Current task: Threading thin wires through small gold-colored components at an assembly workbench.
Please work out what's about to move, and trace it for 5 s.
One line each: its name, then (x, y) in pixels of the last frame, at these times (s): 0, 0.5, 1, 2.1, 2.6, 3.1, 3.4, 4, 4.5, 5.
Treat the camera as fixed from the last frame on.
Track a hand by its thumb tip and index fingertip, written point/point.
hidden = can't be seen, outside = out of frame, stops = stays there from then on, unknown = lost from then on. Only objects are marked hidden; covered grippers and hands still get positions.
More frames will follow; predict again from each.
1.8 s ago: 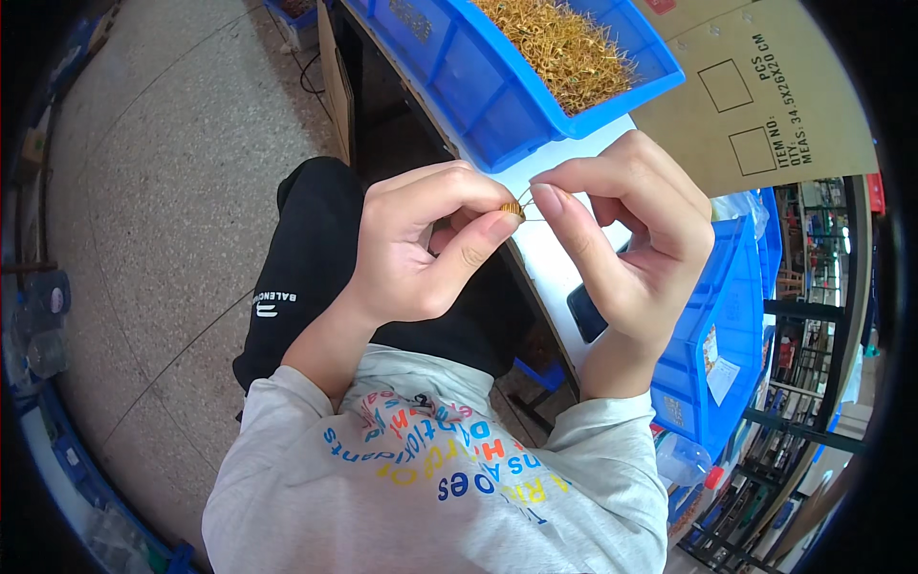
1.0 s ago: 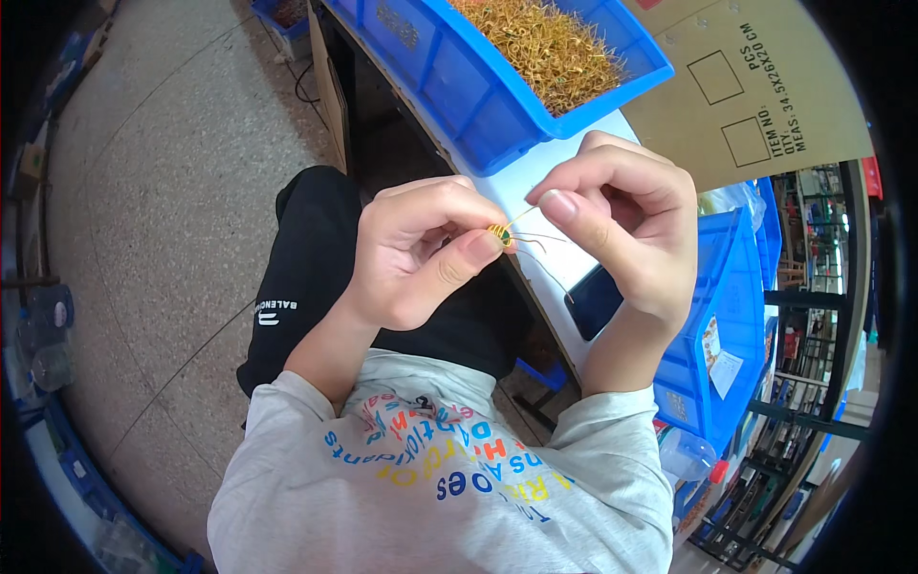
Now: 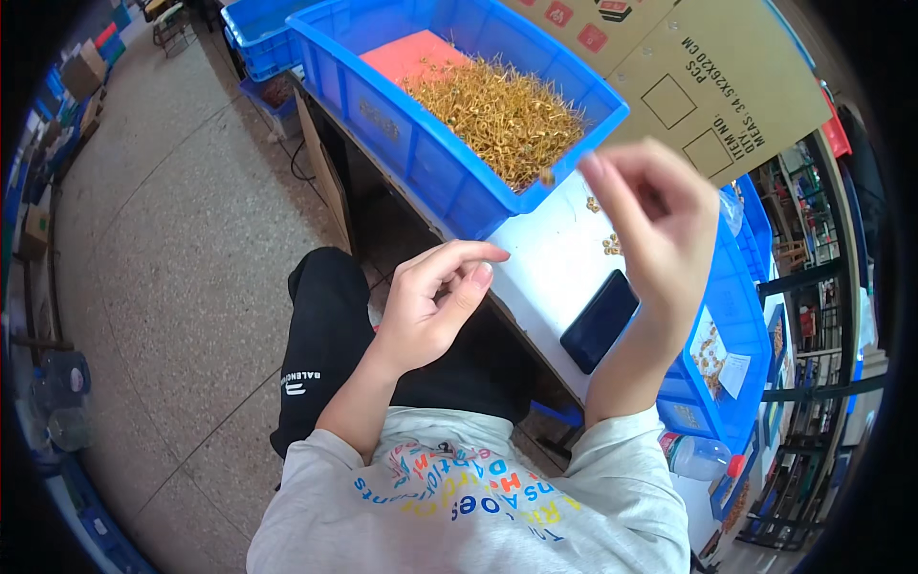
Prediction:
small gold wire-wound ring coil: hidden hidden hidden (562, 273) (500, 281) (492, 285) (507, 297) (489, 279) (476, 281) (459, 271)
left hand: (491, 281)/(502, 275) (492, 293)/(498, 293) (500, 301)/(503, 305) (522, 298)/(538, 300) (482, 283)/(507, 281) (479, 286)/(501, 291) (498, 302)/(507, 309) (483, 289)/(487, 277) (458, 295)/(469, 275) (448, 283)/(457, 266)
right hand: (580, 175)/(584, 178) (585, 78)/(593, 81) (595, 194)/(596, 196) (584, 243)/(563, 237) (527, 252)/(509, 249) (546, 265)/(535, 265) (528, 249)/(522, 239) (520, 271)/(523, 258) (519, 274)/(522, 269) (510, 302)/(507, 296)

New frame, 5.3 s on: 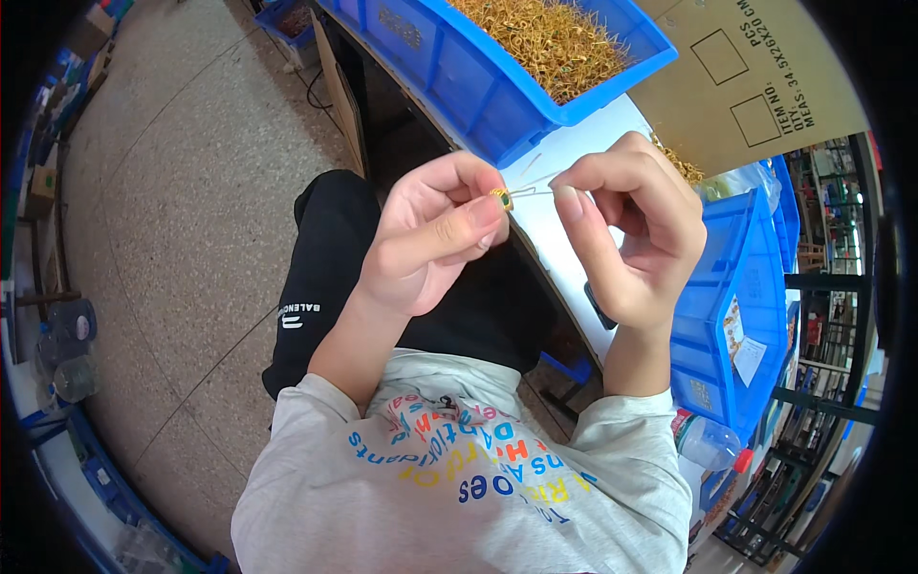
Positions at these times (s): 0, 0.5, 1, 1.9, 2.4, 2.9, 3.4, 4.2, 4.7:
small gold wire-wound ring coil: (502, 199) (502, 194) (511, 209) (520, 217) (529, 217) (513, 204) (507, 216) (493, 211) (486, 212)
left hand: (486, 211)/(495, 189) (488, 205)/(491, 186) (496, 225)/(498, 203) (508, 234)/(509, 213) (519, 232)/(520, 208) (503, 226)/(506, 191) (497, 236)/(506, 204) (491, 231)/(485, 197) (485, 231)/(486, 199)
right hand: (555, 212)/(561, 187) (536, 228)/(533, 208) (575, 223)/(572, 200) (580, 210)/(579, 211) (578, 216)/(579, 217) (572, 219)/(569, 211) (561, 244)/(562, 231) (547, 240)/(560, 221) (532, 262)/(547, 241)

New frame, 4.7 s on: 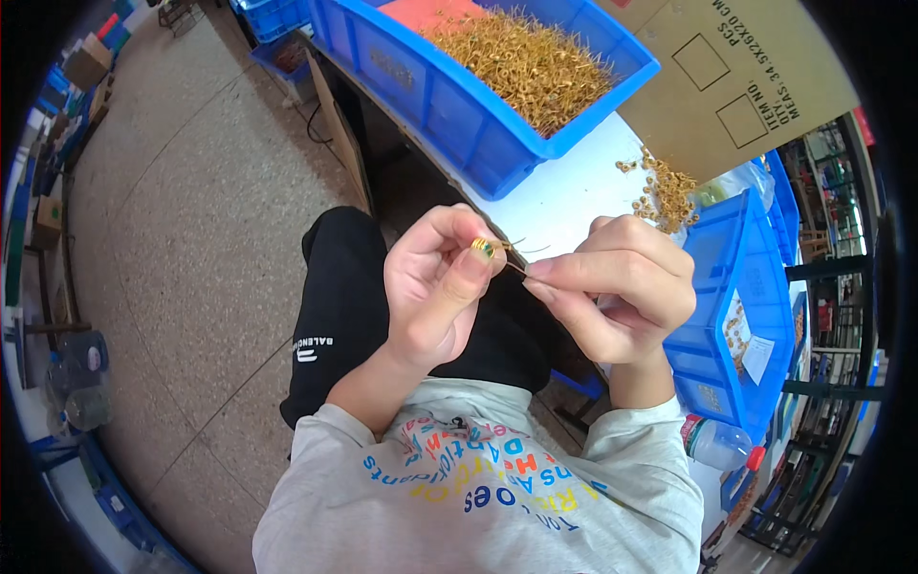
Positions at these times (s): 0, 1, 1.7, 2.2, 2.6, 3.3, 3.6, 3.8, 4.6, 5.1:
small gold wire-wound ring coil: (483, 250) (504, 237) hidden hidden hidden hidden hidden hidden hidden hidden
left hand: (484, 267)/(483, 237) (490, 259)/(494, 246) (517, 249)/(529, 227) (511, 251)/(526, 237) (529, 263)/(544, 255) (529, 262)/(537, 257) (537, 256)/(542, 253) (540, 249)/(545, 246) (504, 202)/(520, 196) (495, 204)/(517, 195)
right hand: (529, 292)/(539, 274) (544, 232)/(547, 226) outside (675, 131)/(675, 134) (630, 177)/(637, 170) (619, 161)/(617, 163) (609, 152)/(606, 152) (603, 147)/(600, 147) (559, 201)/(553, 206) (550, 219)/(544, 222)

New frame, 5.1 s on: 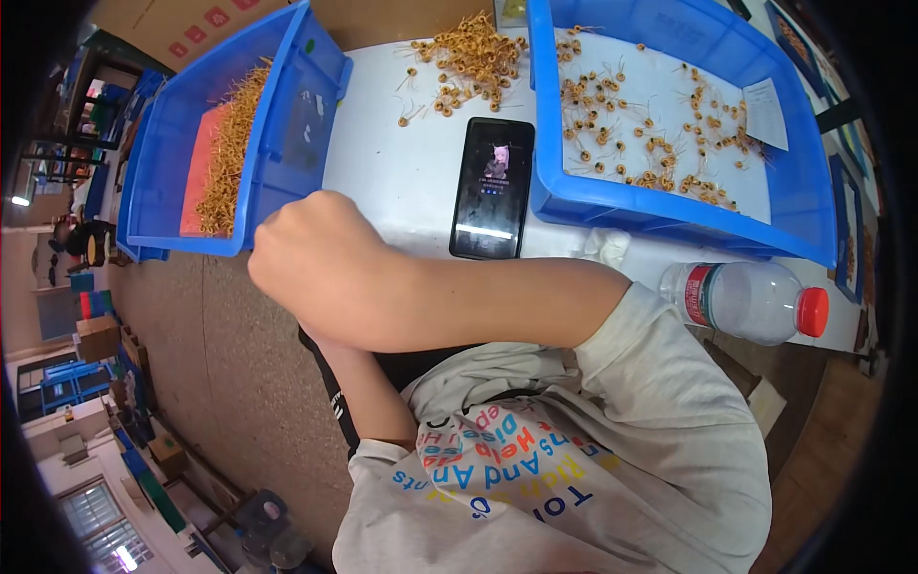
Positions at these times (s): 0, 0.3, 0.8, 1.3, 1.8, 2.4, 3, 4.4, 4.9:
small gold wire-wound ring coil: hidden hidden (294, 301) (288, 289) (284, 306) (291, 305) (305, 292) (271, 306) (284, 328)
left hand: (306, 260)/(317, 233) (294, 270)/(302, 247) (303, 305)/(303, 283) (300, 296)/(314, 280) (286, 312)/(300, 297) (305, 314)/(290, 304) (316, 299)/(299, 294) (283, 312)/(284, 304) (287, 338)/(283, 327)
right hand: (295, 267)/(299, 269) (280, 278)/(284, 272) (290, 286)/(296, 280) (285, 286)/(288, 283) (280, 294)/(273, 296) (298, 288)/(291, 288) (291, 272)/(295, 268) (282, 301)/(273, 305) (276, 301)/(271, 297)

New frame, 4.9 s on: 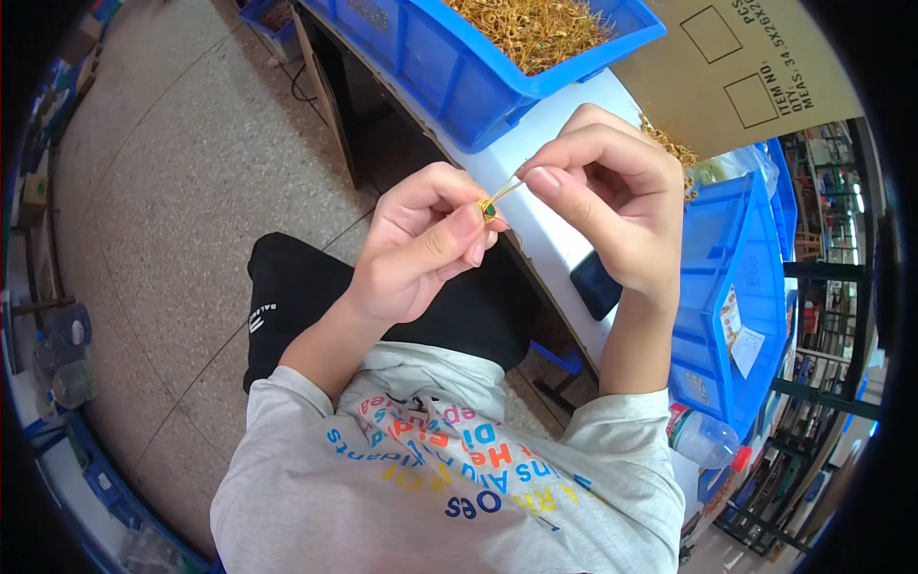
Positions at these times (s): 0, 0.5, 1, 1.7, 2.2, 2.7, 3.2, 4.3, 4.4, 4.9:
small gold wire-wound ring coil: (486, 211) (482, 204) (463, 194) (482, 210) (492, 207) (498, 238) (481, 213) (465, 203) (470, 215) (499, 176)
left hand: (463, 221)/(476, 207) (479, 221)/(487, 207) (449, 207)/(458, 192) (466, 221)/(475, 207) (486, 228)/(493, 216) (485, 247)/(494, 238) (473, 228)/(481, 214) (462, 224)/(464, 212) (468, 227)/(471, 214) (484, 210)/(490, 197)
right hand: (529, 184)/(532, 176) (531, 172)/(533, 181) (519, 193)/(524, 194) (530, 205)/(538, 193) (530, 234)/(530, 221) (537, 223)/(534, 211) (543, 220)/(554, 216) (534, 226)/(537, 219) (530, 233)/(534, 225) (564, 185)/(570, 187)

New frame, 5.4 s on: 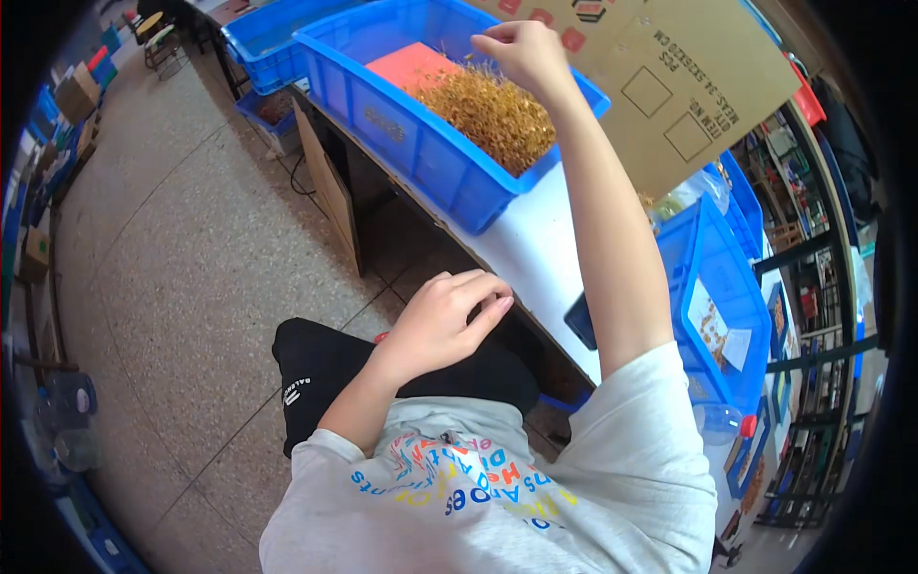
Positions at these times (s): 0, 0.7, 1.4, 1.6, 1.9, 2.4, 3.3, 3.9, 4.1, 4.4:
small gold wire-wound ring coil: hidden hidden hidden hidden hidden (575, 200) (581, 222) (585, 247) (579, 251) (565, 242)
left hand: (497, 305)/(500, 300) (475, 328)/(469, 318) (473, 333)/(469, 317) (473, 333)/(469, 317) (474, 334)/(470, 318) (476, 332)/(472, 317) (561, 215)/(580, 236) (570, 246)/(589, 257) (566, 249)/(586, 261) (553, 247)/(567, 246)
right hand: (485, 46)/(491, 49) (597, 205)/(604, 216) (578, 213)/(587, 216) (580, 214)/(587, 217) (582, 207)/(584, 204) (597, 196)/(593, 184) (597, 192)/(593, 170) (606, 229)/(608, 195) (602, 235)/(604, 199) (597, 228)/(598, 197)

